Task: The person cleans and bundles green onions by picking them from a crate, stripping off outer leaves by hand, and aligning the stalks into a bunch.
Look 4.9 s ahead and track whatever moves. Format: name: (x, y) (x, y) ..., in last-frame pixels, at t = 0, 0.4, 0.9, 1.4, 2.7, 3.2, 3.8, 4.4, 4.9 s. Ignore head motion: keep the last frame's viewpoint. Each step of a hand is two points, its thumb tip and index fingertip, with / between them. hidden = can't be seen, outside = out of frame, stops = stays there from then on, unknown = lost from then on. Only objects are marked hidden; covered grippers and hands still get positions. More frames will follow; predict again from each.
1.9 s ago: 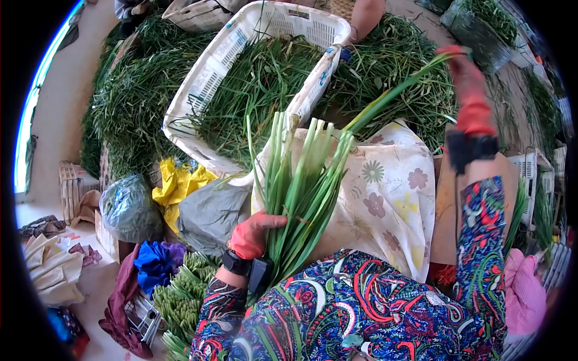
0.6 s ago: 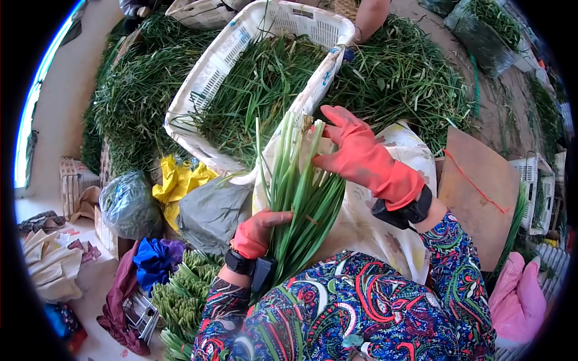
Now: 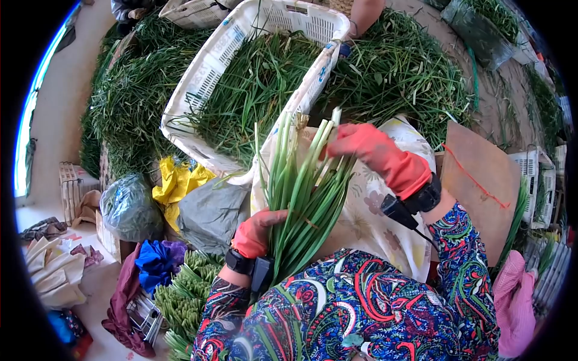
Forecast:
bunch of peeled green onions: (303, 197) (304, 192) (304, 201) (310, 195) (321, 196) (319, 192) (309, 197) (306, 196) (313, 194)
single green onion stalk: (323, 158) (429, 75) hidden hidden hidden hidden hidden hidden hidden
left hand: (286, 216)/(298, 214) (290, 210)/(297, 201) (286, 196)/(304, 196) (280, 193)/(300, 198) (296, 207)/(308, 203) (300, 215)/(308, 201) (292, 212)/(300, 205) (280, 209)/(294, 209) (291, 220)/(300, 214)
right hand: (332, 147)/(324, 146) (472, 69)/(462, 63) (322, 149)/(316, 161) (428, 78)/(408, 64) (338, 128)/(335, 122) (384, 126)/(380, 112) (332, 178)/(331, 176) (448, 118)/(437, 102) (375, 106)/(343, 109)

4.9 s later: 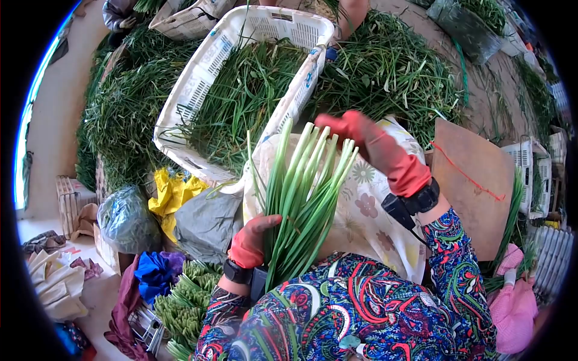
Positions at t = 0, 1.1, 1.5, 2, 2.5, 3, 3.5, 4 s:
bunch of peeled green onions: (300, 200) (307, 207) (397, 86) (426, 65) (374, 121) (332, 135) (314, 130) (234, 85)
left hand: (279, 227)/(289, 221) (294, 204)/(297, 199) (238, 117)/(237, 92) (338, 166)/(357, 143) (307, 172)/(340, 150) (320, 195)/(334, 184) (273, 228)/(289, 206) (221, 167)/(217, 154)
right hand: (356, 110)/(326, 115) (343, 131)/(320, 125) (495, 10)/outside unknown

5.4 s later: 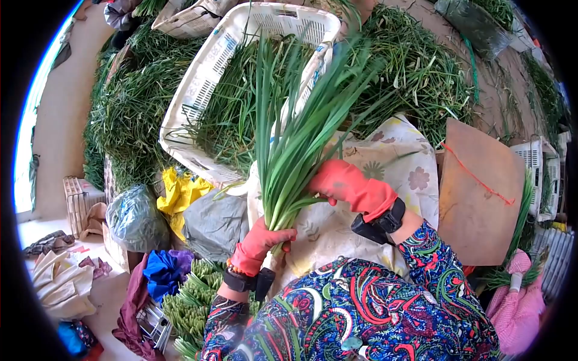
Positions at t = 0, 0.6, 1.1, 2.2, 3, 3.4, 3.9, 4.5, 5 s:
bunch of peeled green onions: (296, 149) (274, 160) (288, 173) (281, 193) (519, 173) (482, 206) (496, 201) (492, 172) (492, 172)
left hand: (294, 232)/(292, 226) (276, 234)/(275, 234) (274, 243)/(275, 236) (240, 281)/(236, 276) (207, 203)/(212, 191) (242, 191)/(247, 174) (223, 201)/(231, 182) (243, 77)/(231, 72) (249, 81)/(226, 65)
right hand: (306, 190)/(314, 192) (334, 141)/(330, 126) (318, 190)/(316, 194) (250, 237)/(218, 238) (533, 208)/(552, 177) (488, 201)/(514, 202) (490, 170)/(490, 148) (277, 105)/(264, 98) (291, 93)/(280, 80)

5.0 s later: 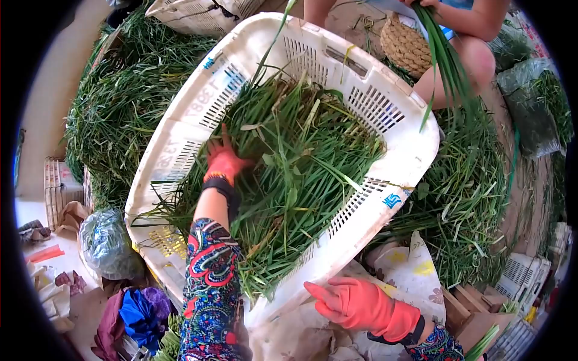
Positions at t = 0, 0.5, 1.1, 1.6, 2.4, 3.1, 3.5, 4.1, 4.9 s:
small bunch of peeled green onions: (441, 45) (441, 45) (441, 45) (441, 45) (441, 45) (441, 45) (441, 45) (514, 253) (369, 360)
bunch of unpeeled green onions: hidden (248, 146) (276, 187) (286, 177) (298, 181) (275, 196) (277, 225) (286, 202) (261, 209)
left hand: (253, 163)/(221, 124) (245, 166)/(233, 142) (280, 246)/(273, 205) (338, 184)/(322, 142) (347, 202)/(356, 170) (294, 227)/(286, 177) (307, 284)/(326, 257) (334, 255)/(336, 213) unknown
right hand: (323, 304)/(312, 281) (316, 311)/(301, 292) (316, 313)/(300, 299) (310, 318)/(298, 299) (309, 320)/(298, 302) (329, 301)/(322, 282) (422, 327)/(453, 278) unknown

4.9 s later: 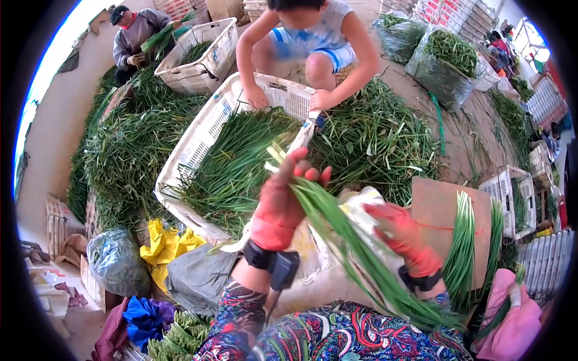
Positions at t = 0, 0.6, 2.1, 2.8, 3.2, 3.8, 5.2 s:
small bunch of peeled green onions: (348, 239) (346, 244) (473, 260) (469, 244) hidden hidden hidden
bunch of unpeeled green onions: (244, 171) (244, 171) (244, 171) (244, 171) (244, 171) (268, 170) (218, 168)
left hand: (283, 159)/(303, 150) (351, 218)/(358, 202) (248, 186)/(253, 170) (227, 187)/(229, 175) (255, 150)/(249, 142) (297, 149)/(284, 140) (229, 144)/(220, 133)
right hand: (373, 228)/(367, 209) (338, 261)/(334, 245) (479, 256)/(478, 260) (468, 230)/(474, 220) (315, 174)/(315, 165) (297, 177)/(298, 169) (227, 165)/(230, 120)

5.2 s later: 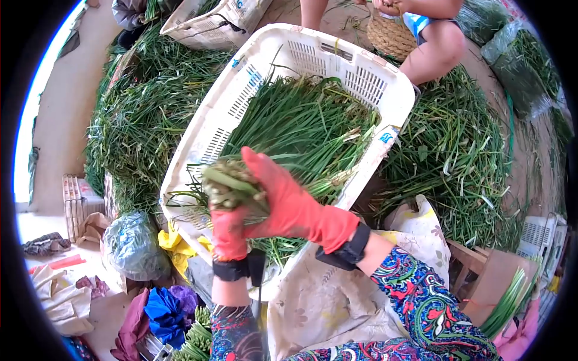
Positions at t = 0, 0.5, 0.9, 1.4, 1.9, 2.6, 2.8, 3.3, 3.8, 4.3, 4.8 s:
bunch of unpeeled green onions: (239, 190) (183, 85) outside outside (347, 335) (387, 235) (384, 245) (416, 278) (407, 337) (409, 350) (412, 349)
left hand: (251, 195)/(233, 169) (107, 86)/outside outside/(280, 360) outside outside/(362, 331) (422, 229)/(422, 224) (417, 251)/(401, 241) unknown
right hand: (249, 234)/(250, 150) (111, 22)/outside unknown

